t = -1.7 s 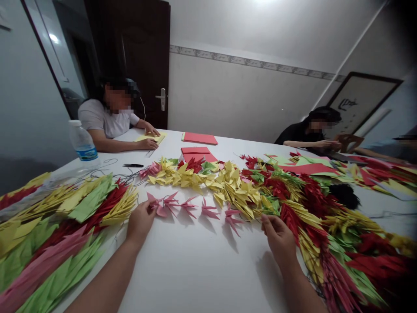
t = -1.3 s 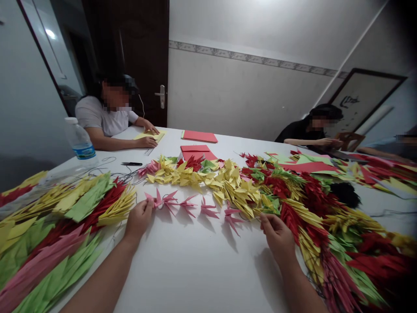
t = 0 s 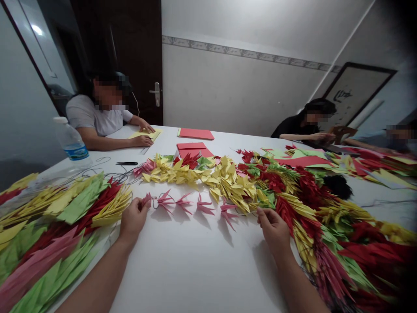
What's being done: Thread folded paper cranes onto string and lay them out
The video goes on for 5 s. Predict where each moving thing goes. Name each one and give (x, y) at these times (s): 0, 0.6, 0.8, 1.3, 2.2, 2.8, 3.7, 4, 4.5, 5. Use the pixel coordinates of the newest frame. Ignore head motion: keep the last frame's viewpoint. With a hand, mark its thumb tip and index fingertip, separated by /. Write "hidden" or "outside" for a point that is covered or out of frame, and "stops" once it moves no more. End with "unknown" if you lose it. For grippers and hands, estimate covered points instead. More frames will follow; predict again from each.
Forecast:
pink paper crane: (184, 203) (184, 203) (184, 203) (184, 203) (184, 203) (178, 200) (175, 201) hidden hidden hidden
pink paper crane: (203, 206) (203, 206) (203, 206) (203, 206) (203, 206) (203, 206) (203, 206) (203, 206) (196, 218) (192, 210)
thin thread: (248, 215) (246, 215) (245, 214) (245, 214) (242, 215) (241, 213) (239, 213) (240, 215) (238, 214) (236, 213)
left hand: (150, 201)/(146, 206) (151, 204)/(146, 188) (160, 212)/(164, 195) (160, 211)/(162, 208) (168, 213)/(171, 197) (178, 206)/(179, 203) (175, 205)/(179, 192) (184, 215)/(195, 203) (191, 219)/(192, 221) (186, 217)/(190, 217)
right hand: (258, 208)/(258, 216) (257, 208)/(257, 215) (255, 208)/(256, 215) (254, 208)/(255, 216) (253, 209)/(254, 219) (252, 209)/(253, 218) (248, 209)/(249, 218) stops

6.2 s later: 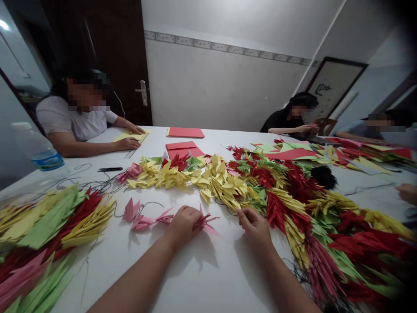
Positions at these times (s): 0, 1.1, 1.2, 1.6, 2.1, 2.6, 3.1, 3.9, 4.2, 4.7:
pink paper crane: (197, 223) hidden hidden hidden hidden hidden hidden (205, 241) stops
pink paper crane: (206, 223) (212, 228) (213, 229) (214, 232) (213, 233) (210, 233) (213, 228) (214, 228) (214, 225) (216, 224)
left hand: (200, 224)/(201, 224) (203, 234)/(215, 221) (204, 234)/(215, 223) (210, 233)/(213, 230) (213, 230)/(208, 230) (210, 225)/(206, 230) (215, 233)/(208, 232) (208, 232)/(208, 232) (212, 230)/(209, 232) (212, 227)/(211, 215)
right hand: (238, 210)/(239, 219) (218, 227)/(214, 227) (217, 227)/(213, 227) (218, 227)/(215, 232) (216, 227)/(216, 230) (213, 231)/(214, 231) (215, 227)/(217, 230) (215, 231)/(219, 231) (218, 228)/(218, 231) (214, 230)/(217, 225)

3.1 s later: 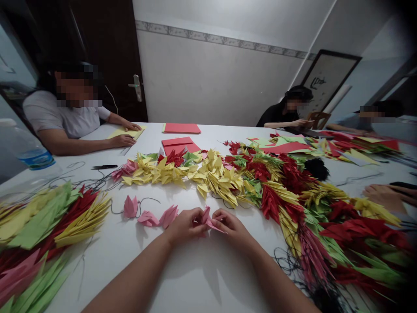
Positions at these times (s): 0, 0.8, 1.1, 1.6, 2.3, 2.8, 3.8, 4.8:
pink paper crane: (130, 207) (130, 207) (130, 207) (130, 207) (130, 207) (130, 207) (130, 207) (125, 214)
pink paper crane: hidden (201, 234) (200, 235) (200, 235) (200, 236) (198, 232) (194, 228) (194, 228)
pink paper crane: (208, 221) (209, 221) (210, 218) (211, 217) (211, 218) (208, 212) (217, 228) (217, 228)
left hand: (211, 225)/(205, 225) (205, 225)/(204, 226) (209, 223)/(205, 226) (208, 221)/(207, 208) (206, 223)/(207, 228) (205, 215)/(206, 219) (212, 231)/(214, 207) (130, 214)/(129, 203)
right hand: (211, 220)/(214, 223) (212, 224)/(215, 224) (214, 220)/(214, 224) (211, 223)/(213, 218) (209, 224)/(211, 224) (213, 223)/(218, 227) (227, 207)/(236, 217) (233, 205)/(242, 215)

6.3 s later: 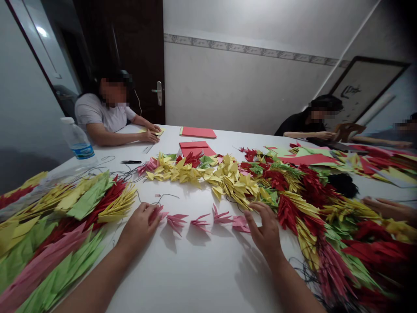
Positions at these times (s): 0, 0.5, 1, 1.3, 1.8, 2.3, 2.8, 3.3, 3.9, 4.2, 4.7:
pink paper crane: (157, 215) (158, 211) (160, 214) (159, 214) (161, 217) (162, 216) (162, 220) (161, 222) (161, 223) (154, 213) (152, 211)
pink paper crane: (176, 222) (176, 222) (173, 220) (171, 219) (173, 211) (168, 217) (167, 220) (170, 221) (169, 223) (161, 211) (157, 212)
pink paper crane: (199, 223) (199, 223) (199, 223) (199, 223) (199, 223) (199, 223) (199, 223) (193, 220) (187, 217) (184, 215) (182, 219)
left hand: (160, 212)/(160, 207) (157, 211)/(161, 204) (157, 210)/(160, 204) (156, 210)/(159, 204) (156, 215)/(163, 206) (158, 216)/(164, 209) (163, 226)/(170, 209) (162, 225)/(167, 214) (168, 227)/(170, 216) (161, 216)/(159, 205) (151, 212)/(154, 207)
right hand: (248, 212)/(248, 206) (167, 231)/(167, 209) (179, 225)/(175, 219) (176, 218)/(175, 219) (180, 213)/(179, 212) (174, 222)/(170, 222) (173, 228)/(162, 227) (175, 217)/(172, 224) (174, 220)/(170, 224) (181, 214)/(176, 208) (188, 212)/(187, 196)

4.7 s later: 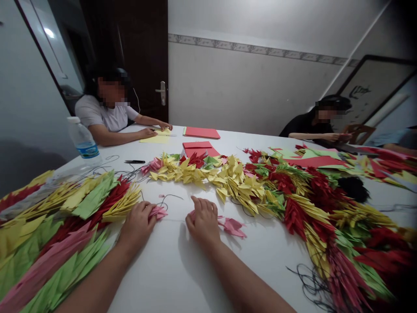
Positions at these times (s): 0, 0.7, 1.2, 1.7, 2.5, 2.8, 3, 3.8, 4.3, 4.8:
pink paper crane: (156, 211) (148, 217) stops
pink paper crane: (161, 212) (164, 221) stops
pink paper crane: (188, 221) (184, 225) (181, 220) (172, 217) (177, 226) stops
pink paper crane: (211, 219) (211, 219) (211, 219) (211, 219) (211, 219) (214, 218) (215, 220) (214, 229) (200, 220) (189, 212)
pink paper crane: (233, 227) (233, 227) (233, 227) (233, 227) (233, 227) (224, 217) (224, 218) (231, 231) (240, 213) (240, 213)
thin thread: (176, 220) hidden hidden hidden (236, 209) hidden hidden hidden (215, 216) (226, 213)
left hand: (155, 213)/(157, 208) (184, 227)/(184, 209) (176, 219)/(183, 215) (163, 217)/(171, 209) (183, 226)/(184, 214) (211, 230)/(213, 212) (209, 223)/(211, 211) (213, 236)/(212, 222) (195, 219)/(198, 196) (227, 233)/(226, 205)
right hand: (192, 213)/(191, 197) (193, 214)/(184, 205) (190, 208)/(186, 205) (197, 205)/(191, 204) (237, 196)/(233, 195) (234, 215)/(225, 204) (228, 219)/(220, 206) (234, 214)/(245, 224) (249, 203)/(255, 216) (242, 206)/(247, 219)

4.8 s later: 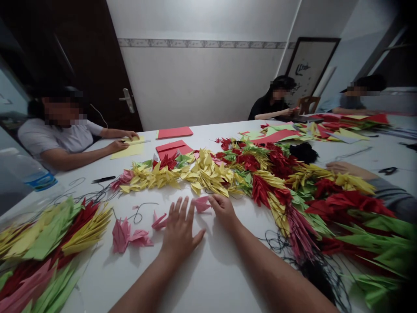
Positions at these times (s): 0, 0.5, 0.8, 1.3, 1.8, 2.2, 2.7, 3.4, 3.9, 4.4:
pink paper crane: (121, 235) (121, 235) (121, 235) (121, 235) (128, 229) (132, 228) stops
pink paper crane: (140, 238) (140, 238) (140, 238) (140, 238) (140, 231) (143, 229) (145, 227) (147, 224) (143, 224) (140, 225)
pink paper crane: (147, 241) (147, 241) (147, 241) (147, 241) (145, 227) (152, 225) (153, 221) (152, 217) (150, 218) (147, 220)
pink paper crane: (159, 222) (159, 222) (159, 222) (159, 222) (159, 222) (159, 222) (159, 222) (159, 222) (155, 212) (153, 213)
pink paper crane: (201, 204) (195, 214) (180, 217) (155, 216) (155, 216) (155, 216) (155, 216) (155, 216) (152, 208) (149, 209)
thin thread: (198, 207) (207, 201) (203, 202) (198, 215) stops
left hand: (201, 225)/(194, 199) (191, 218)/(190, 205) (172, 221)/(171, 214) (129, 226)/(117, 212) (130, 228)/(123, 219) (127, 226)/(130, 218) (127, 227)/(129, 220) (128, 227)/(130, 222) stops
right hand: (209, 196)/(216, 207) (216, 190)/(224, 202) (217, 191)/(223, 202) (214, 196)/(214, 192) (138, 235)/(134, 225) (148, 226)/(148, 219) (154, 222)/(150, 222) (154, 219)/(149, 220) (155, 215)/(152, 214) (155, 218)/(150, 218)

